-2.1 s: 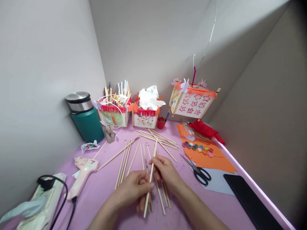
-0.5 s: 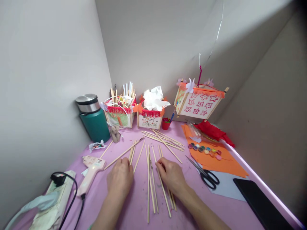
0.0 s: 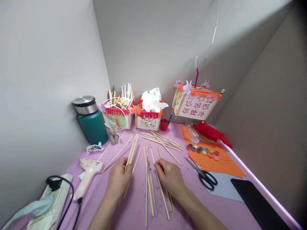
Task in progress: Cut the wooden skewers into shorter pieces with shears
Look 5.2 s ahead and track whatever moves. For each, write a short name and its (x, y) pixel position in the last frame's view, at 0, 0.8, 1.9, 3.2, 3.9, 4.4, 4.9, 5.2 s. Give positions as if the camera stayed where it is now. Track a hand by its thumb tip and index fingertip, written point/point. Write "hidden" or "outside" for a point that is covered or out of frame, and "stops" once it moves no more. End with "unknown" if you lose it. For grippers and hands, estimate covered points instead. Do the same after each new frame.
bundle of wooden skewers: (131, 157) (166, 182) (154, 170) (161, 172) (160, 175) (150, 177) (149, 182) (144, 165)
left hand: (129, 165)/(132, 162) (150, 169)/(151, 174) (156, 175)/(157, 185) (161, 181)/(157, 185) (161, 182)/(162, 192) (153, 174)/(158, 178) (155, 178)/(157, 179) (148, 166)/(152, 165)
right hand: (157, 164)/(156, 169) (162, 153)/(164, 162) (155, 159)/(155, 165) (162, 154)/(162, 162) (164, 154)/(160, 159) (164, 156)/(162, 155) (156, 167)/(152, 164) (169, 161)/(167, 158)

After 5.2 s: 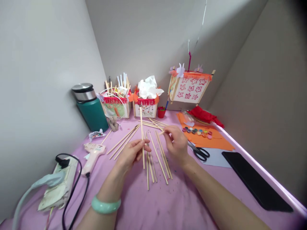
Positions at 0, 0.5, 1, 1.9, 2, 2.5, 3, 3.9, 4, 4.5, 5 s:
bundle of wooden skewers: (142, 139) (142, 132) (142, 131) (142, 132) (141, 133) (136, 134) (136, 133) (136, 133) (135, 134) (142, 135) (138, 134)
pair of wooden skewers: (165, 157) (165, 157) (165, 157) (165, 157) (165, 157) (164, 156) (167, 153) (161, 123) (156, 127) (149, 135) (147, 130)
left hand: (147, 141)/(151, 142) (143, 143)/(145, 148) (143, 142)/(145, 149) (144, 144)/(145, 147) (143, 142)/(145, 145) (140, 141)/(141, 142) (141, 141)/(142, 144) (140, 142)/(142, 141) (139, 140)/(141, 140) (145, 143)/(146, 145) (141, 140)/(144, 141)
right hand: (165, 134)/(163, 132) (143, 140)/(142, 141) (143, 138)/(141, 141) (141, 138)/(140, 142) (142, 137)/(141, 137) (163, 145)/(164, 147) (164, 146)/(162, 145) (155, 131)/(155, 132) (150, 134)/(151, 136) (142, 142)/(144, 144) (141, 142)/(141, 142)

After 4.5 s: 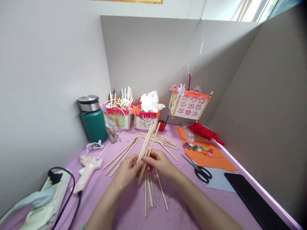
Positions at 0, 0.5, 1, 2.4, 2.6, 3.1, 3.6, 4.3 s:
bundle of wooden skewers: (143, 150) (138, 149) (134, 149) (127, 151) (126, 152) (126, 153) (126, 152) (130, 154)
pair of wooden skewers: (150, 151) (149, 145) (144, 146) hidden hidden hidden hidden hidden
few wooden skewers: (149, 189) (149, 189) (149, 189) (149, 178) (150, 178) (149, 177) (150, 178) (142, 150)
left hand: (146, 159)/(146, 162) (141, 156)/(145, 157) (141, 157)/(142, 153) (134, 141)/(137, 150) (132, 141)/(136, 150) (133, 142)/(136, 150) (134, 142)/(138, 149) (141, 148)/(143, 144)
right hand: (142, 158)/(144, 160) (142, 158)/(141, 158) (140, 159)/(138, 160) (146, 169)/(149, 170) (151, 168)/(151, 171) (157, 168)/(158, 169) (148, 172)/(148, 172) (143, 155)/(144, 159)

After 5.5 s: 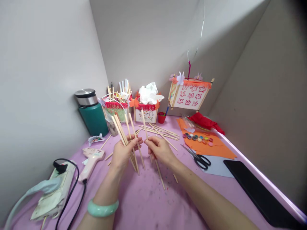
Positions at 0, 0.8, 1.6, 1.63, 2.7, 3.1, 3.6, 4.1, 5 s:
bundle of wooden skewers: (126, 144) (131, 144) (134, 143) (135, 142) (131, 146) (131, 146) (131, 146) (132, 147) (137, 148)
few wooden skewers: (145, 133) (139, 141) hidden hidden hidden hidden hidden hidden hidden
pair of wooden skewers: (165, 175) (165, 175) (165, 175) (165, 175) (163, 162) (157, 167) (147, 138) (144, 141) (145, 145)
left hand: (139, 138)/(137, 136) (141, 140)/(141, 134) (144, 142)/(146, 146) (143, 141)/(146, 147) (139, 137)/(139, 148) (138, 135)/(138, 147) (142, 138)/(142, 135) (145, 141)/(148, 138) (148, 144)/(152, 141)
right hand: (147, 140)/(146, 144) (140, 154)/(140, 160) (140, 166)/(135, 165) (139, 167)/(134, 166) (164, 151)/(165, 153) (153, 158)/(155, 158) (148, 143)/(149, 145) (143, 153)/(146, 157) (141, 163)/(138, 156)

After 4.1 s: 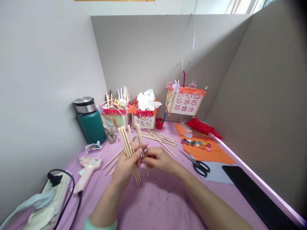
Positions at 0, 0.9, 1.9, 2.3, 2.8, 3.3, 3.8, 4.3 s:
left hand: (143, 149)/(147, 146) (147, 151)/(150, 148) (145, 151)/(145, 150) (143, 147)/(144, 155) (140, 148)/(142, 144) (142, 153)/(141, 142) (140, 149)/(139, 145) (139, 147)/(138, 144)
right hand: (142, 161)/(144, 166) (139, 171)/(136, 164) (131, 178)/(131, 178) (145, 174)/(141, 167) (163, 150)/(162, 150) (168, 145)/(166, 145) (168, 144)/(166, 145) (165, 142)/(163, 143)

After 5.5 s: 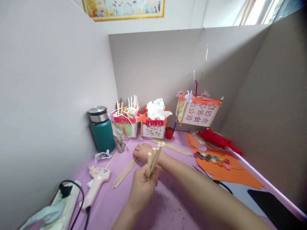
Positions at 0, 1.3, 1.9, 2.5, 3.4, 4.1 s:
bundle of wooden skewers: (152, 165) (147, 170) (155, 165) (158, 162) (154, 167) (152, 171)
left hand: (159, 166)/(157, 175) (158, 167)/(156, 160) (163, 169)/(163, 169) (165, 171)/(164, 172) (157, 165)/(160, 167) (157, 164)/(158, 163)
right hand: (136, 160)/(136, 159) (149, 194)/(148, 202) (152, 187)/(146, 174) (153, 188)/(144, 180) (155, 181)/(153, 191) (156, 178)/(151, 182)

